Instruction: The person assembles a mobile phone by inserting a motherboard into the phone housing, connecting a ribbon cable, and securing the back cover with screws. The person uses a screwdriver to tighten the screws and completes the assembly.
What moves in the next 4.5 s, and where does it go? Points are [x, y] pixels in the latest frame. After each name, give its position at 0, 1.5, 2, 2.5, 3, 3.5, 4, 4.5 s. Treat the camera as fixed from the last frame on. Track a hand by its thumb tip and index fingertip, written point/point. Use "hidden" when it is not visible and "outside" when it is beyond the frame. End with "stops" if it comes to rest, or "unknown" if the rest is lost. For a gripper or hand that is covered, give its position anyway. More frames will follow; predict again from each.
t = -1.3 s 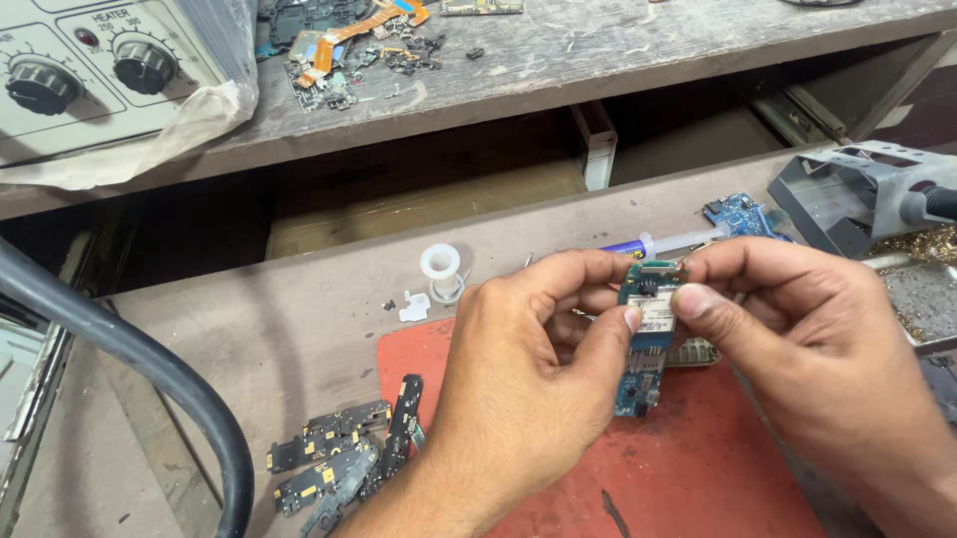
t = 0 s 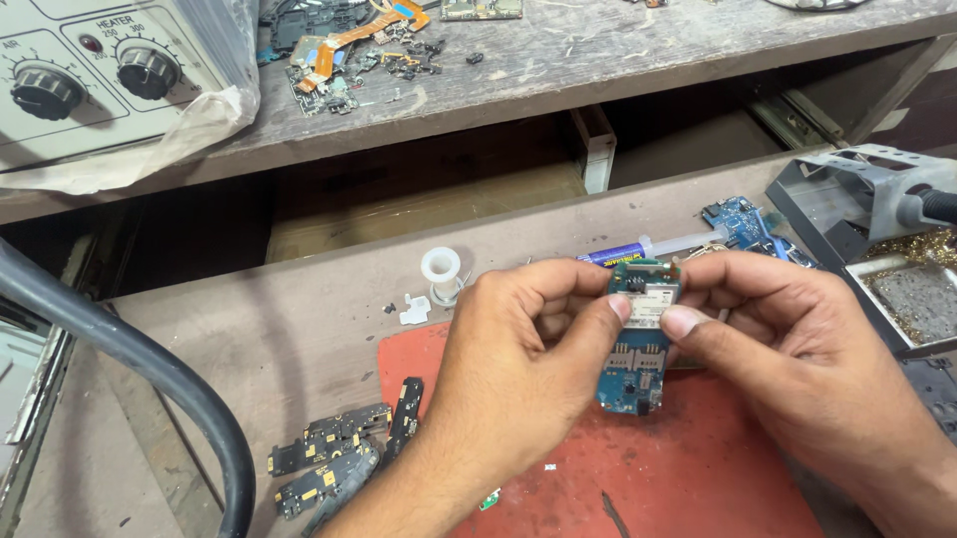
blue phone motherboard with screen: [639, 336] [654, 352] [651, 349] [669, 286] [655, 299] [703, 255] [716, 275] [664, 304]
gold phone front housing with keypad: [683, 359] [683, 359] [683, 359] [683, 359] [683, 359] [683, 359] [639, 334] [632, 324]
left hand: [623, 306]/[637, 306] [643, 328]/[648, 314] [644, 305]/[650, 301] [650, 321]/[635, 282] [609, 295]/[605, 253] [615, 329]/[599, 263] [578, 363]/[586, 284] [595, 357]/[602, 276]
right hand: [680, 321]/[650, 293] [700, 315]/[664, 300] [690, 305]/[670, 295] [725, 294]/[716, 270] [699, 330]/[701, 246] [706, 280]/[703, 217] [761, 261]/[704, 241] [667, 346]/[654, 294]

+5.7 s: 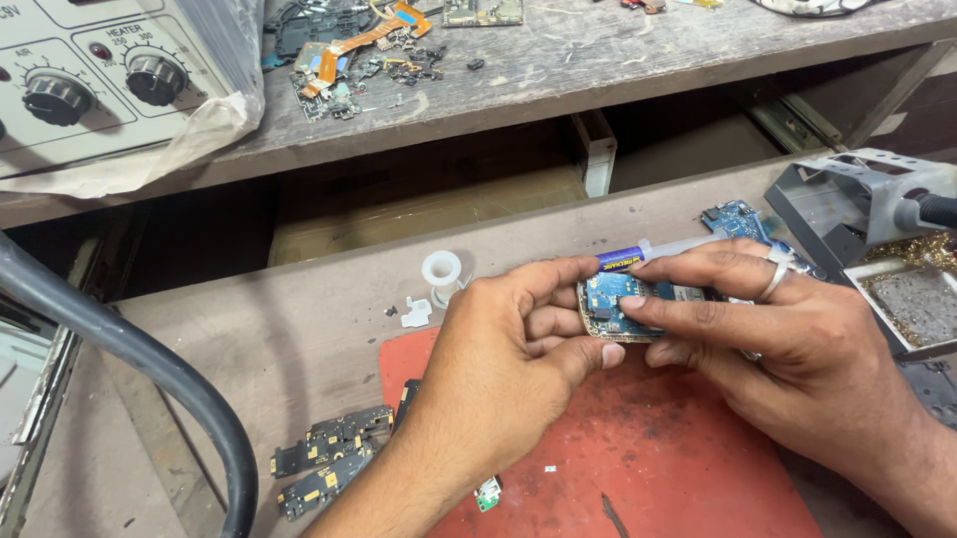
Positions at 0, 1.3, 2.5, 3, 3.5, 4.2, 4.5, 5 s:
blue phone motherboard with screen: [650, 303] [648, 297] [654, 294] [667, 301] [650, 323] [647, 306] [650, 314] [656, 325]
gold phone front housing with keypad: [636, 332] [648, 271] [655, 300] [668, 307] [644, 344] [635, 331] [637, 338] [633, 344]
left hand: [608, 348]/[611, 270] [585, 309]/[598, 276] [612, 344]/[621, 302] [620, 311]/[659, 295] [603, 295]/[638, 327] [609, 342]/[636, 262] [609, 356]/[641, 269] [611, 360]/[646, 282]
right hand: [670, 356]/[636, 305] [690, 311]/[678, 244] [727, 287]/[704, 210] [727, 279]/[698, 213] [682, 341]/[661, 270] [675, 345]/[658, 273] [668, 349]/[657, 279] [671, 355]/[657, 291]

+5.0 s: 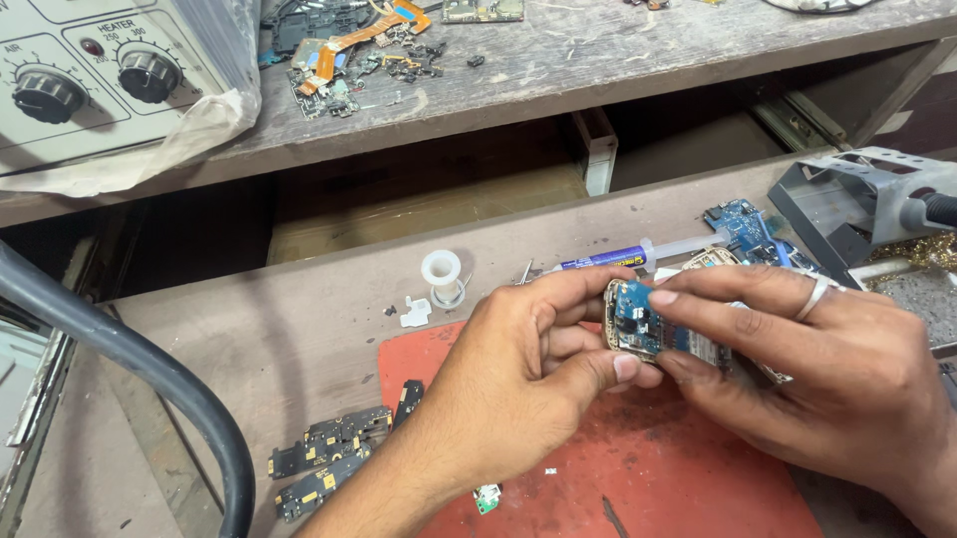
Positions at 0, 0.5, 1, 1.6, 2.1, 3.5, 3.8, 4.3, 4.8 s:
gold phone front housing with keypad: [636, 347] [627, 342] [623, 340] [623, 342] [628, 292] [647, 296] [657, 293] [647, 306] [657, 304]
left hand: [612, 362]/[648, 283] [612, 358]/[648, 277] [612, 359]/[652, 287] [613, 363]/[647, 281] [606, 304]/[626, 279] [602, 303]/[631, 289] [610, 300]/[641, 285] [596, 304]/[627, 299] [601, 307]/[633, 297]
right hand: [673, 357]/[659, 292] [674, 359]/[684, 287] [676, 367]/[665, 305] [685, 366]/[654, 319] [656, 400]/[628, 329] [668, 364]/[668, 271] [676, 342]/[679, 270] [666, 360]/[666, 290] [673, 359]/[678, 290]

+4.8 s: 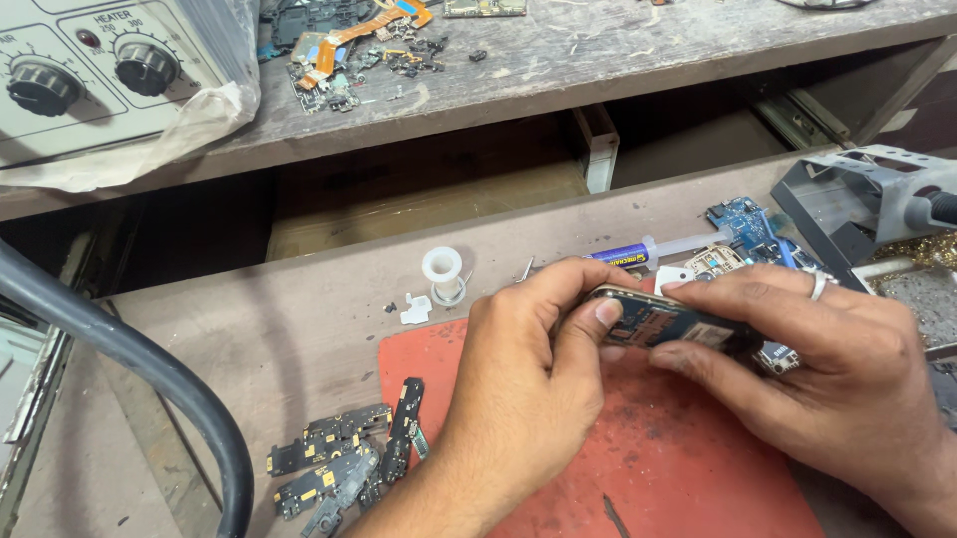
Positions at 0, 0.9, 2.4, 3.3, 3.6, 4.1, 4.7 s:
blue phone motherboard with screen: [665, 320] [670, 316] [651, 304] [690, 278] [679, 287] [675, 303] [684, 321]
gold phone front housing with keypad: [661, 302] [667, 292] [627, 316] [630, 350] [658, 377] stops
left hand: [604, 304]/[637, 294] [616, 303]/[635, 260] [633, 326]/[624, 238] [600, 326]/[581, 265] [655, 337]/[636, 269] [629, 319]/[644, 298] [634, 335]/[649, 326]
right hand: [676, 357]/[683, 288] [673, 353]/[687, 266] [703, 345]/[678, 273] [719, 300]/[696, 254] [714, 317]/[695, 280] [697, 349]/[685, 282] [709, 329]/[698, 297]

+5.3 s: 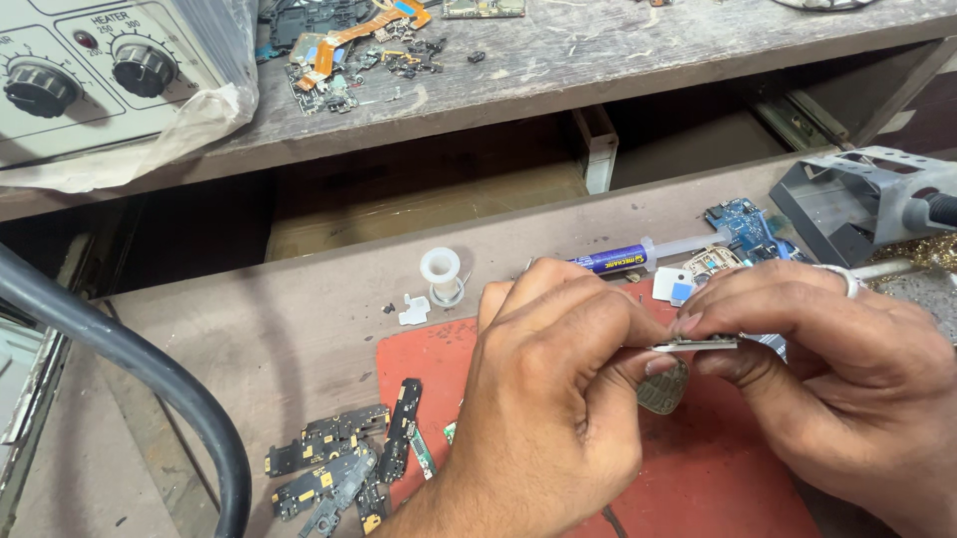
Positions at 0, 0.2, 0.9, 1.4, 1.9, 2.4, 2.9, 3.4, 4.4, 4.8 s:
blue phone motherboard with screen: [694, 344] [698, 345] [704, 319] [722, 327] [709, 324] [696, 292] [696, 300] [680, 305] [558, 198] [539, 198]
left hand: [637, 356]/[643, 352] [643, 360]/[648, 356] [668, 338]/[663, 317] [686, 359]/[658, 340] [674, 342]/[665, 311] [650, 332]/[657, 310] [645, 319]/[664, 305] [648, 319]/[655, 281] [538, 217]/[491, 130] [522, 210]/[472, 127]
right hand: [718, 347]/[694, 329] [726, 344]/[701, 330] [707, 333]/[700, 292] [729, 339]/[718, 307] [737, 339]/[740, 305] [713, 331]/[718, 302] [709, 342]/[725, 323] [714, 311]/[709, 271] [647, 336]/[617, 305] [562, 363]/[547, 367]

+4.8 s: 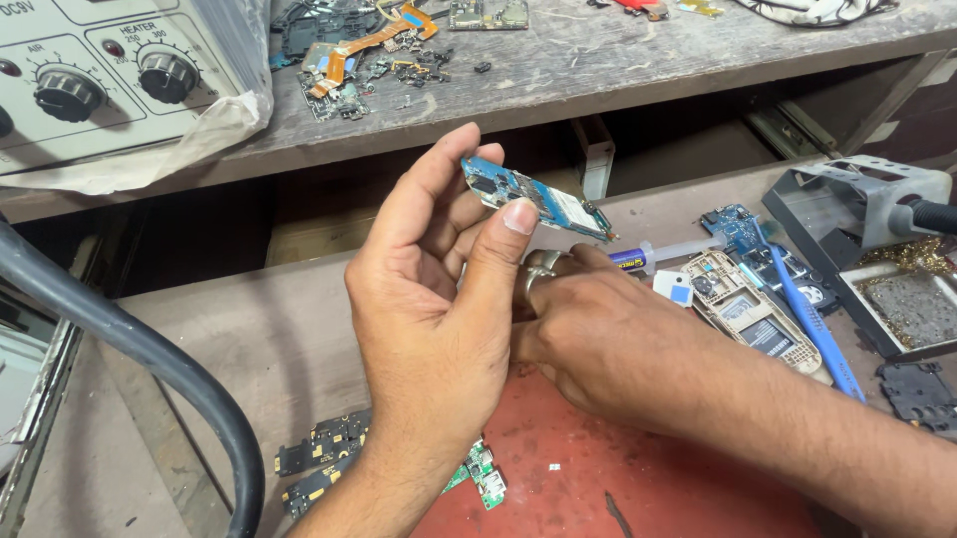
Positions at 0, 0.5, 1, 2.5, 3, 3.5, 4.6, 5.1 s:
blue phone motherboard with screen: [538, 200] [530, 201] [639, 284] [634, 294] [636, 296] [636, 300] [637, 298] [656, 294]
metal tweezers: hidden [574, 444] [794, 183] [794, 292] [820, 260] [763, 311] [791, 339] [797, 315]
left hand: [522, 212]/[474, 132] [504, 212]/[463, 134] [624, 307]/[617, 221] [622, 327]/[626, 249] [627, 330]/[625, 248] [643, 341]/[623, 255] [640, 339]/[628, 258] [616, 340]/[648, 277]
right hand: [560, 363]/[545, 367] [635, 400]/[621, 398] [805, 233]/[764, 176] [701, 312]/[706, 304] [773, 298]/[785, 267] [686, 341]/[668, 303] [681, 328]/[671, 295] [678, 314]/[674, 285]

